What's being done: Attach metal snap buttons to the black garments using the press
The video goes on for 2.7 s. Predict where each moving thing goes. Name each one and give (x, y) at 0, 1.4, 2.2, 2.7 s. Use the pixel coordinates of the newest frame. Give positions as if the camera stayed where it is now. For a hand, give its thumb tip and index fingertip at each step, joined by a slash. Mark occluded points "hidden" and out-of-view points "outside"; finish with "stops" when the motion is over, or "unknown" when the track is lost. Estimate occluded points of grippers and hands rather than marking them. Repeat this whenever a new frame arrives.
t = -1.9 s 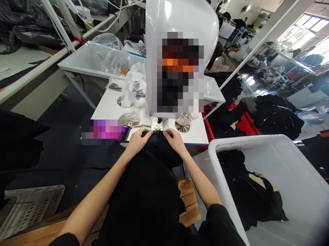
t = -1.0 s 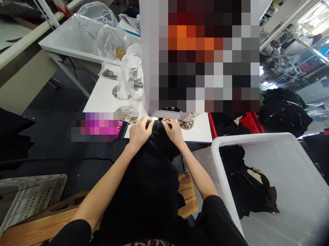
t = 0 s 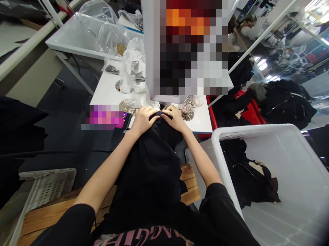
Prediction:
black garment with metal snap button: (154, 152) (153, 154) (165, 168) (161, 173)
left hand: (159, 117)/(159, 113) (160, 118)/(159, 112) (152, 177)/(155, 180) (151, 187)/(157, 195)
right hand: (162, 115)/(160, 111) (163, 117)/(163, 113) (185, 177)/(181, 182) (171, 196)/(169, 191)

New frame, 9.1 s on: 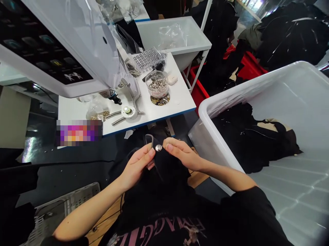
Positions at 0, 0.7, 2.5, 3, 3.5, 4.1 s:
black garment with metal snap button: (162, 161) (144, 157) (151, 163) (155, 177) (161, 202) outside
left hand: (157, 149)/(157, 157) (141, 156)/(145, 167) (153, 149)/(152, 155) unknown
right hand: (166, 145)/(168, 154) (148, 156)/(153, 163) (155, 149)/(155, 155) unknown

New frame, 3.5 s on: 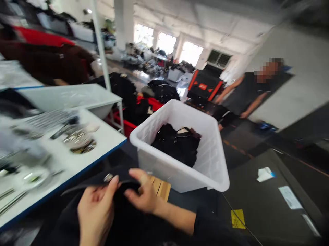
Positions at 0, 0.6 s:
black garment with metal snap button: (111, 208) (100, 215)
left hand: (116, 179)/(109, 178) (115, 191)/(106, 193)
right hand: (126, 197)/(131, 173) (133, 184)/(120, 187)

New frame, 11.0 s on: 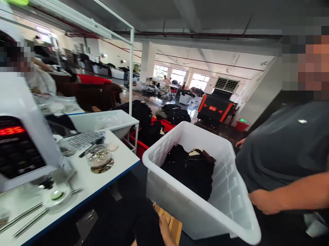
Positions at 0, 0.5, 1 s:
black garment with metal snap button: (131, 222) (135, 217) (125, 227)
left hand: (152, 244)/(154, 229) (163, 205)/(165, 205) (145, 221)/(143, 216)

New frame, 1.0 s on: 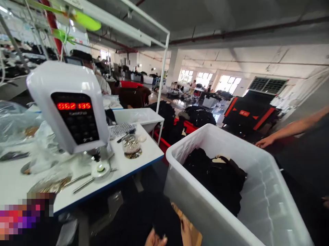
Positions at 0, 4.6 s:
black garment with metal snap button: (147, 220) (163, 242)
left hand: (167, 221)/(164, 215) (154, 228)/(154, 230)
right hand: (182, 208)/(181, 205) (278, 170)/(296, 174)

